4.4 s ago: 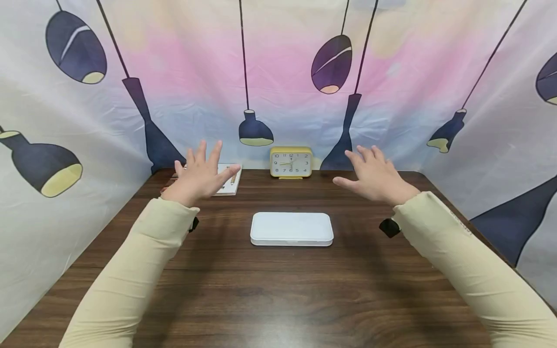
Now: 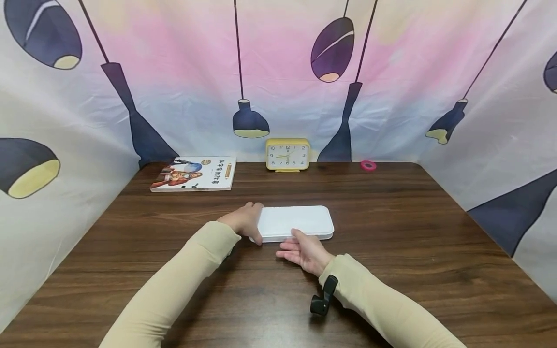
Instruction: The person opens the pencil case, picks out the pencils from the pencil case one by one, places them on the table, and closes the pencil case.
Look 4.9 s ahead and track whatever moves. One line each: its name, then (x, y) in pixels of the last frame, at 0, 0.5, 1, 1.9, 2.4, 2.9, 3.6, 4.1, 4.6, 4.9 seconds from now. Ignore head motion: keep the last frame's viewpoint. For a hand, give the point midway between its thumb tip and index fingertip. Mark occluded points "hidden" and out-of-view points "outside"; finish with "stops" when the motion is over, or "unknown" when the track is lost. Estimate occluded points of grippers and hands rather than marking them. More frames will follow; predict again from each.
left hand: (255, 225) (254, 228) (253, 230) (253, 229) (254, 228) (253, 228) (242, 233) (244, 235) stops
right hand: (281, 236) (281, 237) (281, 237) (285, 236) (284, 236) (283, 237) (312, 220) (320, 224) (322, 224) (323, 208)

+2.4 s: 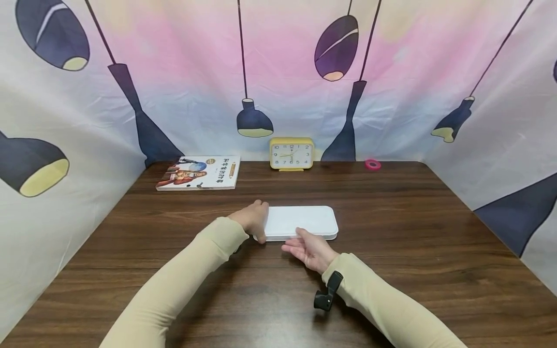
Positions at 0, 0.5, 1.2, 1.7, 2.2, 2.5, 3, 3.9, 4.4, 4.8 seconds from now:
white pencil case: (297, 222) (296, 222) (293, 223) (294, 224) (294, 224) (295, 223) (295, 214) stops
left hand: (258, 227) (256, 227) (245, 231) (248, 234) (248, 236) stops
right hand: (287, 234) (286, 235) (315, 219) (323, 223) (325, 223) (327, 207) (321, 185) (316, 183) (316, 183) (314, 178)

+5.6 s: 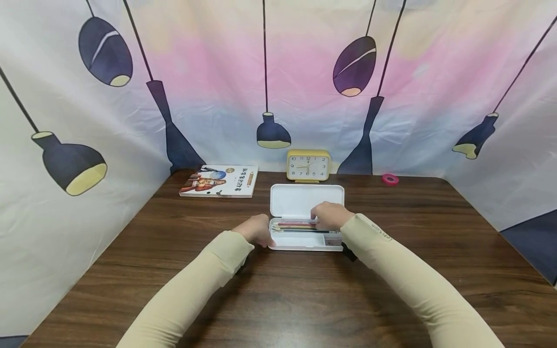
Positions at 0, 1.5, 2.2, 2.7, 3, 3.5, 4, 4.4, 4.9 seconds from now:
red pencil: (305, 224) (307, 225) (340, 215) (379, 218) (385, 218) (393, 218) (399, 222) (399, 223) (403, 223)
right hand: (309, 223) (309, 228) (342, 221) (379, 222) (385, 223) (392, 224) (398, 226) (398, 227) (403, 227)

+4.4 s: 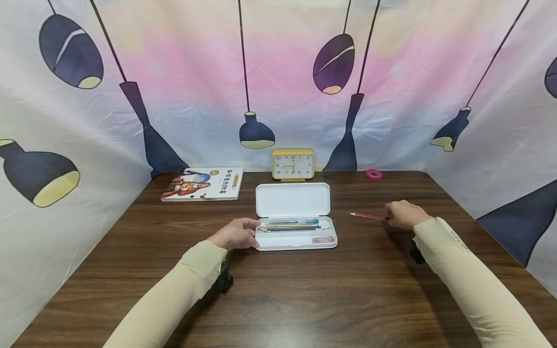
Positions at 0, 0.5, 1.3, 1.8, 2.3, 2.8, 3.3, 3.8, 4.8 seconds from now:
red pencil: (382, 217) (387, 218) (387, 221) (409, 226) stops
dark green pencil: (292, 230) (292, 230) (292, 230) (292, 230) (292, 230) (292, 230) (292, 230) (295, 230) (309, 221)
right hand: (382, 222) (387, 221) (381, 216) (353, 202) (322, 209) (304, 217) (297, 226) (296, 227) (309, 217)

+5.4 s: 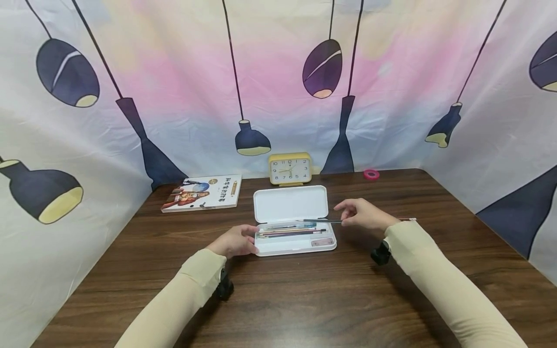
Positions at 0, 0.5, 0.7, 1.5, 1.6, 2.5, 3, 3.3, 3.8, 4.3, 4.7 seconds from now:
dark green pencil: (335, 221) (355, 221) (364, 221) (383, 229) (384, 230) (392, 229) stops
right hand: (333, 217) (355, 216) (365, 215) (385, 223) (385, 223) (375, 214) (353, 214) (340, 213) (321, 214) (306, 220) (299, 225)

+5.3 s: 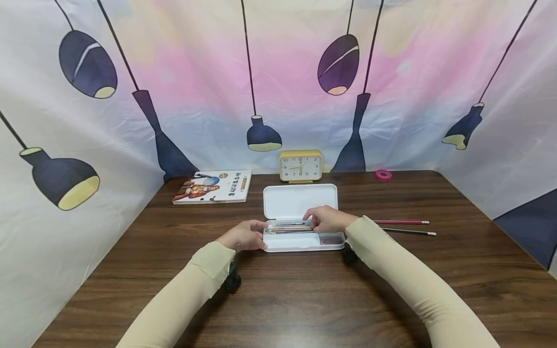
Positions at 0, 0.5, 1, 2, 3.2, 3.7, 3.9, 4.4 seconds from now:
blue pencil: (298, 226) (298, 226) (304, 225) (335, 218) (356, 219) (377, 223) (384, 225) (396, 232)
right hand: (303, 226) (300, 227) (302, 223) (334, 216) (358, 219) (380, 221) (386, 223) (397, 228)

